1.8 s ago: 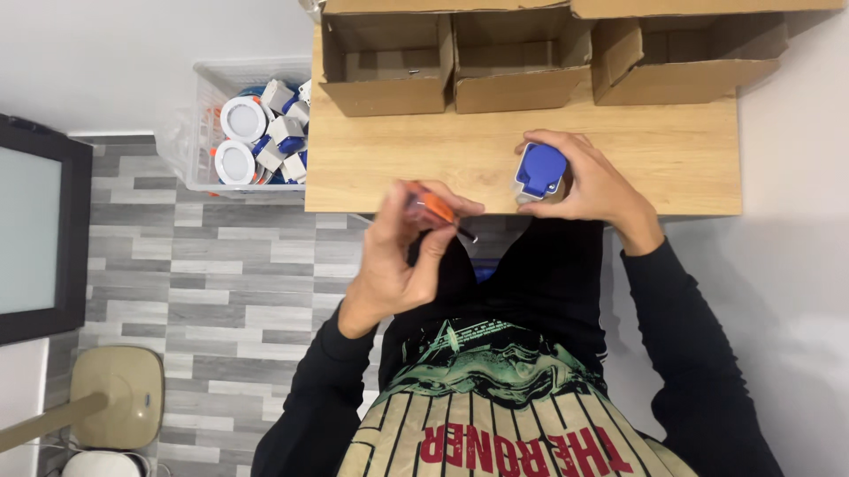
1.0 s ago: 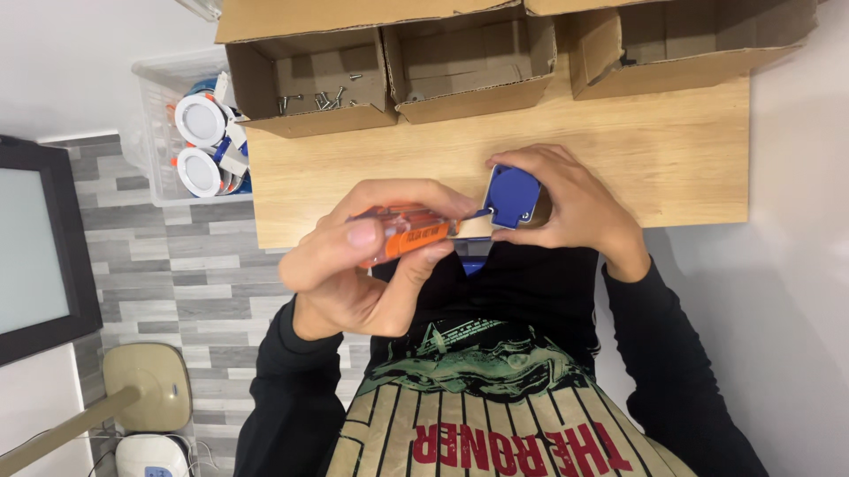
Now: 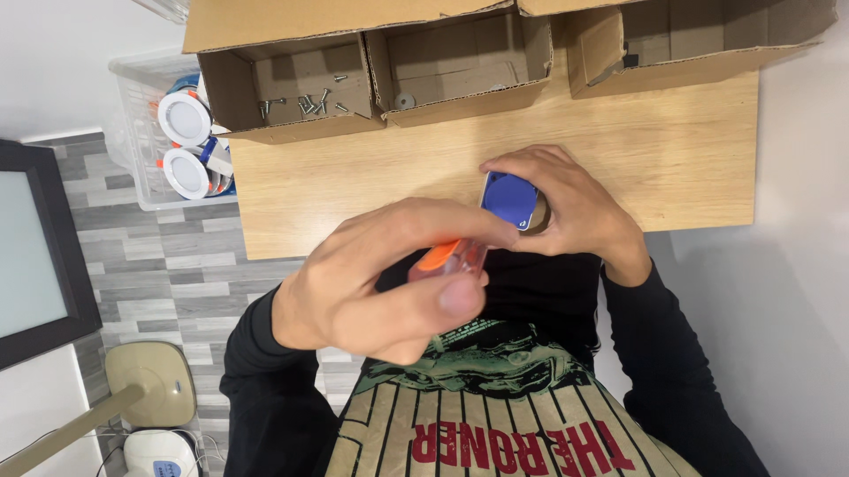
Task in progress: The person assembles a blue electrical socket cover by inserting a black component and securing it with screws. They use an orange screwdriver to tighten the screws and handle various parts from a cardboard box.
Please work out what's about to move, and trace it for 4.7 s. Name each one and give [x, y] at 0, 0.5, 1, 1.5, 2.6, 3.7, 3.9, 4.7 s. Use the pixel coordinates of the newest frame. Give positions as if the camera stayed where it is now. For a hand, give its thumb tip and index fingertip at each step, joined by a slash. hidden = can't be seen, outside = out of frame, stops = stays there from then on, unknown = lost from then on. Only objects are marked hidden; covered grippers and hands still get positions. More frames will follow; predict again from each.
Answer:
orange-handled screwdriver: [451, 258] [486, 227] [454, 246] [463, 263] hidden [458, 273] [450, 252] [464, 246]
blue and white electrical socket: [509, 200] [513, 199] [510, 218] hidden [509, 198] [502, 223] [501, 227] [510, 192]
left hand: [475, 278]/[505, 236] [549, 311]/[514, 249] [448, 330]/[536, 191] [507, 270]/[518, 219] [467, 278]/[535, 246] [430, 240]/[502, 239] [403, 235]/[513, 239] [513, 243]/[451, 232]
right hand: [493, 243]/[485, 171] [498, 242]/[479, 179] [470, 247]/[462, 227] [499, 255]/[512, 208] [499, 228]/[519, 205] [489, 238]/[522, 201] [486, 236]/[514, 195] [480, 240]/[484, 175]

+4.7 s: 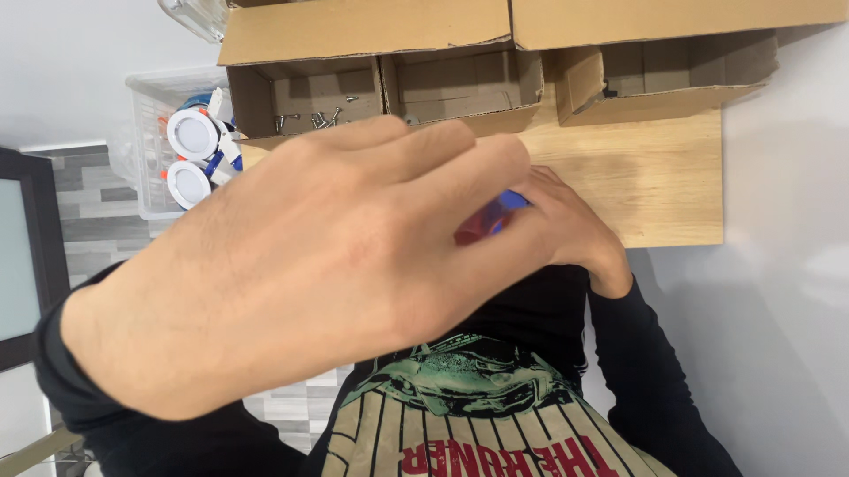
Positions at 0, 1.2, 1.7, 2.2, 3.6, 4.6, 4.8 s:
orange-handled screwdriver: [479, 224] [505, 285] [506, 249] [524, 286] [500, 215] [401, 243] [81, 161]
blue and white electrical socket: [508, 205] [505, 213] [503, 216] [504, 217] [496, 221] [503, 203] [499, 219]
left hand: [518, 226]/[471, 207] [439, 253]/[508, 291] [543, 197]/[515, 191] [444, 247]/[518, 307] [493, 228]/[551, 201] [399, 208]/[457, 225] [86, 175]/[106, 155]
right hand: [480, 249]/[484, 190] [489, 268]/[488, 187] [490, 273]/[490, 190] [490, 268]/[489, 199] [477, 255]/[478, 201] [490, 222]/[476, 184] [478, 257]/[473, 184]

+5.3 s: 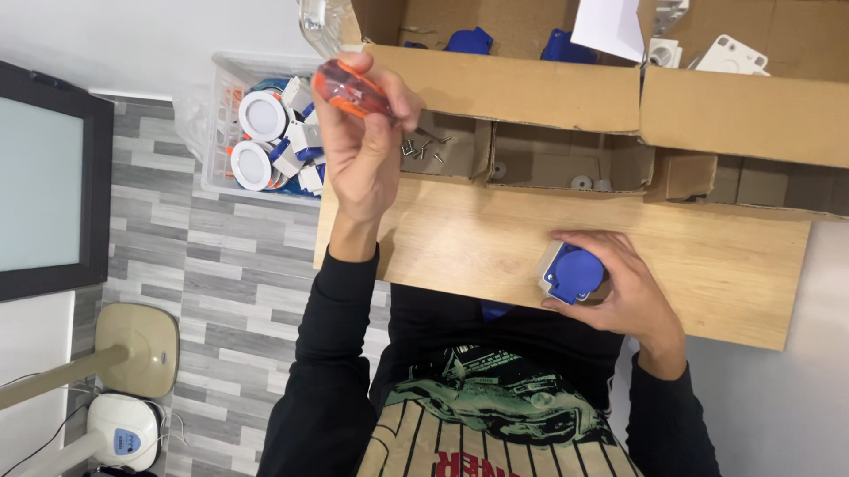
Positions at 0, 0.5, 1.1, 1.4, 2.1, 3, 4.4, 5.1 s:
orange-handled screwdriver: [361, 95] [380, 105] [294, 238] [330, 310] [423, 288] [425, 288] [335, 327] [518, 287]
small silver screw: [549, 278] [548, 277] [548, 276] [554, 275] [554, 275] [554, 275] hidden [562, 249]
small silver screw: hidden [459, 137] [484, 201] [522, 316] [527, 341] [534, 331] [507, 265] hidden
left hand: [380, 115]/[367, 70] [393, 119]/[384, 80] [211, 305]/[211, 299] [271, 335]/[247, 295] [384, 286]/[382, 254] [387, 282]/[391, 267] [287, 327]/[340, 307] [546, 336]/[548, 307]
right hand: [543, 308]/[558, 239] [544, 312]/[559, 239] [542, 317]/[565, 236] [611, 325]/[632, 302] [516, 362]/[526, 341] [529, 346]/[538, 340] [557, 275]/[599, 251] [562, 292]/[580, 264]

